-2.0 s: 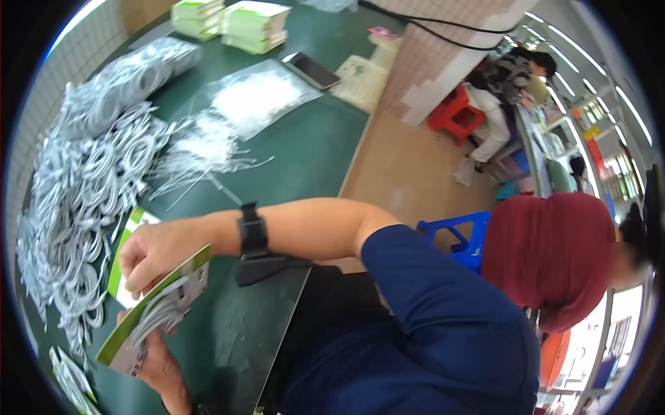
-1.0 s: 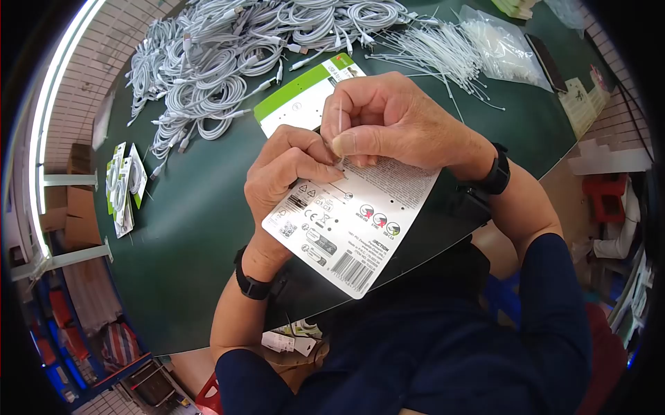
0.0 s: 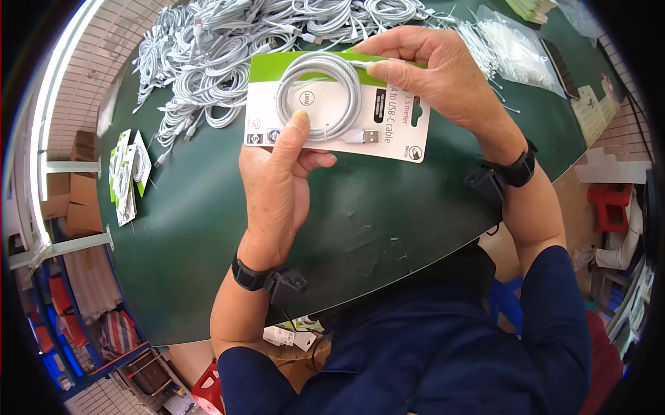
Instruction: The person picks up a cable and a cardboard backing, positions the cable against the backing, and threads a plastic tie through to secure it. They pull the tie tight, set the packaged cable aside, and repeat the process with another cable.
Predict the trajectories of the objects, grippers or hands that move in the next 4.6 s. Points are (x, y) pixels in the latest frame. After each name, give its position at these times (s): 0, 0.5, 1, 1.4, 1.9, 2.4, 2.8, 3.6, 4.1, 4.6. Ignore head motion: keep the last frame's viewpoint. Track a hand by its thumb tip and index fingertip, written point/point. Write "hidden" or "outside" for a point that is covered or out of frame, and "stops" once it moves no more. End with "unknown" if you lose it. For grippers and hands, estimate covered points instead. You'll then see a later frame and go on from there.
green and white cardboard backing: (338, 107) (350, 116) (344, 139) (341, 142) (337, 141) (341, 141) (347, 136) (370, 136) (380, 144) (383, 149)
coiled white USB cable: (319, 99) (328, 107) (334, 152) (330, 158) (330, 155) (332, 155) (336, 154) (359, 152) (366, 156) (372, 158)
white plastic zip tie: (325, 133) (336, 138) hidden hidden hidden hidden hidden (352, 119) (354, 125) (360, 126)
white plastic zip tie: hidden hidden hidden hidden hidden hidden hidden (400, 66) (429, 1) (402, 60)
left hand: (300, 113)/(299, 98) (286, 107)/(287, 99) (317, 152)/(297, 106) (311, 159)/(307, 142) (303, 160)/(310, 147) (307, 158)/(308, 149) (309, 159)/(308, 153) (332, 156)/(332, 150) (334, 164)/(337, 156) (338, 166)/(343, 161)
right hand: (372, 69)/(357, 53) (374, 75)/(364, 67) (367, 119)/(353, 101) (359, 135)/(353, 114) (357, 134)/(355, 112) (353, 134)/(357, 124) (362, 125)/(360, 109) (416, 67)/(421, 64) (424, 14)/(427, 13) (396, 35)/(389, 26)

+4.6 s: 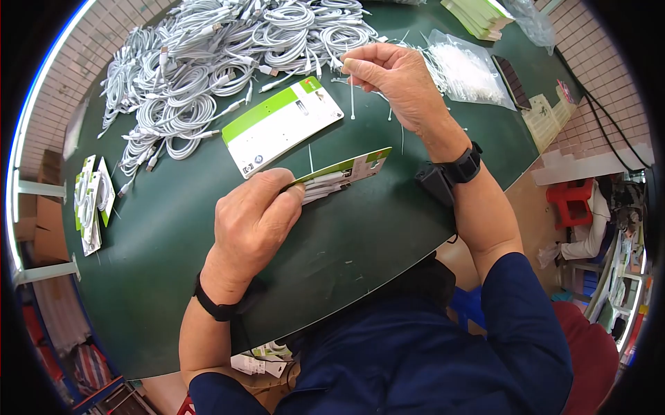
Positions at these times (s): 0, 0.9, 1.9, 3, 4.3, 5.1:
coiled white USB cable: (322, 188) (327, 191) (325, 190) (325, 189) (327, 192) (310, 204)
white plastic zip tie: (351, 91) (312, 125) (305, 138) (305, 143) (315, 179) (294, 162)
left hand: (291, 197)/(295, 192) (296, 203)/(302, 195) (298, 193)/(300, 194) (298, 197)/(301, 192) (305, 197)/(302, 200) (289, 195)/(286, 184)
right hand: (347, 68)/(341, 58) (308, 132)/(313, 136) (302, 140)/(304, 144) (300, 144)/(311, 150) (305, 161)/(303, 172) (318, 109)/(304, 106)

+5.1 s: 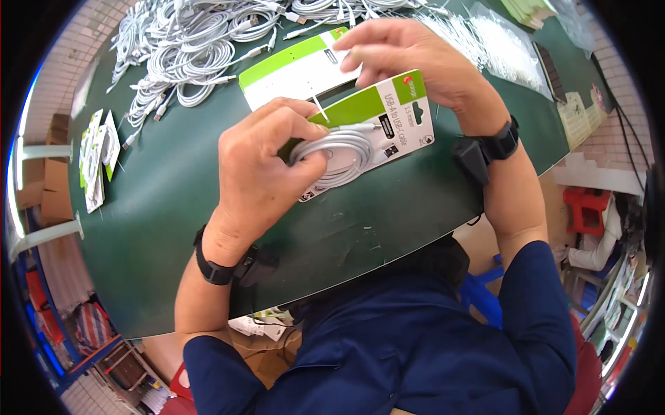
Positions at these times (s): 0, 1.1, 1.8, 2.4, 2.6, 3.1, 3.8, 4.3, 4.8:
green and white cardboard backing: (359, 135) (332, 146) (343, 154) (346, 164) (348, 166) (350, 168) stops
coiled white USB cable: (335, 158) (322, 143) (333, 155) (338, 163) (341, 165) stops
white plastic zip tie: (320, 109) (314, 109) (310, 105) (325, 116) (327, 117) (329, 115) stops
left hand: (311, 147)/(309, 132) (308, 126)/(311, 113) (316, 139)/(315, 131) (326, 145)/(324, 137) (328, 148)/(328, 138) (330, 149)/(331, 140) (334, 151)/(334, 141) (335, 152)/(335, 142) (334, 146)/(330, 122)
right hand: (353, 56)/(336, 52) (333, 121)/(316, 103) (318, 115)/(322, 103) (317, 105)/(320, 97) (318, 105)/(327, 100) (322, 99)/(326, 93) (324, 86)/(331, 81) (324, 87)/(330, 83) (327, 101)/(318, 93)

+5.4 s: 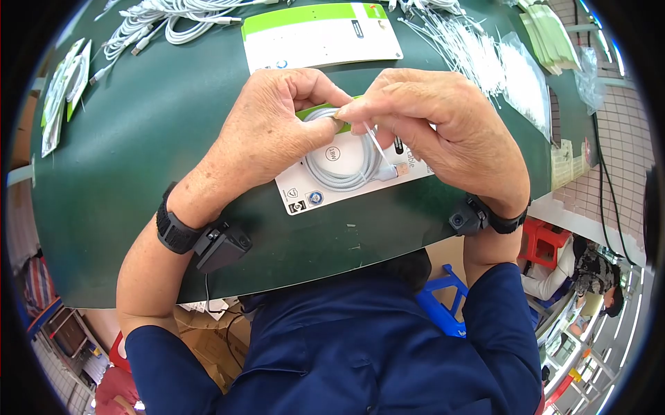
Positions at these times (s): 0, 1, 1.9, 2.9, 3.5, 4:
green and white cardboard backing: (351, 154) (358, 137) (345, 127) stops
coiled white USB cable: (341, 150) (348, 134) (333, 127) stops
white plastic zip tie: (374, 140) (359, 84) (353, 79) (354, 85) (355, 83) (350, 89)
left hand: (328, 124)/(342, 115) (342, 103)/(349, 91) (321, 102)/(337, 83) stops
right hand: (376, 126)/(346, 115) (375, 106)/(367, 94) (358, 105)/(353, 96) (363, 120)/(357, 108) (364, 117)/(356, 104) (360, 115)/(349, 104)

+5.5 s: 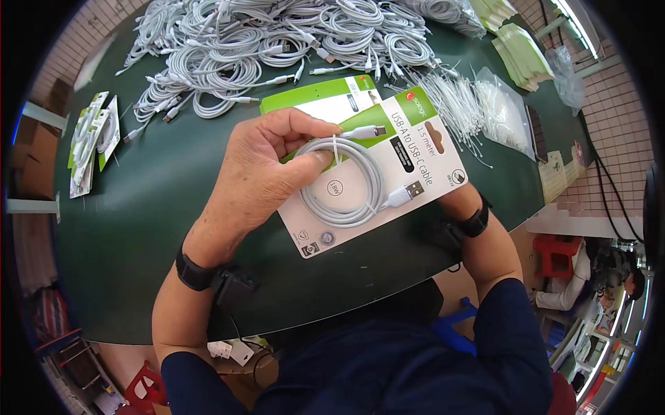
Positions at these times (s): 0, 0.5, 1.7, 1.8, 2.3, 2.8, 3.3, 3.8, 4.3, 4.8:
green and white cardboard backing: (372, 174) (372, 177) (387, 204) (387, 208) (380, 204) (391, 212) (348, 165) (347, 167) (348, 148) (350, 142)
coiled white USB cable: (341, 182) (345, 186) (367, 210) (364, 213) (353, 212) (339, 195) (326, 179) (336, 174) (335, 164) (335, 157)
white plastic zip tie: (371, 207) (372, 210) (370, 173) (369, 178) (363, 170) hidden hidden hidden hidden hidden
white plastic zip tie: (336, 150) (343, 154) (358, 166) (356, 170) (352, 169) (346, 196) (330, 161) (331, 151) (333, 140) (328, 131)
left hand: (326, 158)/(335, 134) (327, 163)/(341, 143) (344, 210)/(376, 189) (360, 218)/(372, 196) (358, 213)/(355, 202) (355, 221)/(377, 211) (311, 171)/(322, 141) (321, 162)/(328, 156) (318, 149)/(314, 136) (323, 141)/(317, 132)
right hand: (375, 157)/(360, 121) (368, 198)/(351, 139) (375, 151)/(373, 151) (373, 157)/(373, 157) (374, 155)/(376, 157) (363, 180)/(364, 180) (377, 145)/(373, 125) (365, 158)/(367, 144) (375, 120)/(388, 99) (358, 147)/(360, 133)

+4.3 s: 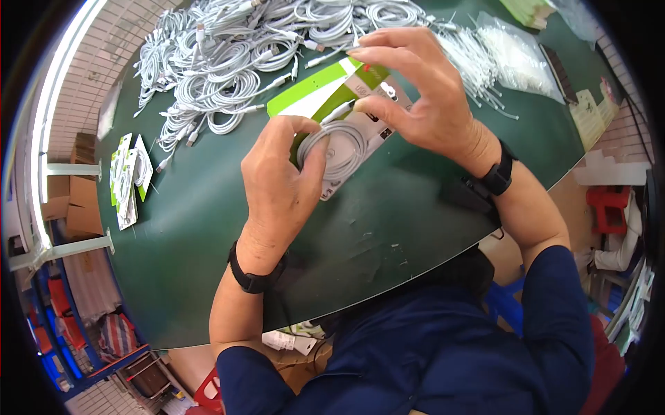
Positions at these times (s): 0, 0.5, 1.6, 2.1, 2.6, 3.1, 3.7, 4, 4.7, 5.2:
green and white cardboard backing: (343, 133) (348, 125) (356, 170) (340, 117) (344, 111) (338, 117) (321, 125) (312, 129) (322, 124) (314, 132)
coiled white USB cable: (335, 150) (337, 143) (350, 170) (341, 115) (349, 108) (338, 109) (320, 119) (316, 127) (324, 115) (315, 126)
left hand: (318, 140)/(310, 129) (322, 131)/(313, 124) (350, 149)/(335, 134) (332, 125)/(283, 93) (321, 132)/(320, 119) (314, 114)/(312, 94) (268, 104)/(303, 102) (265, 104)/(299, 108) (303, 109)/(316, 109) (297, 120)/(302, 109)
right hand: (361, 98)/(363, 74) (359, 128)/(353, 114) (351, 160)/(320, 119) (364, 101)/(339, 67) (373, 97)/(353, 64) (355, 99)/(346, 68) (349, 155)/(334, 133) (344, 160)/(337, 143) (337, 154)/(344, 129) (342, 157)/(333, 135)

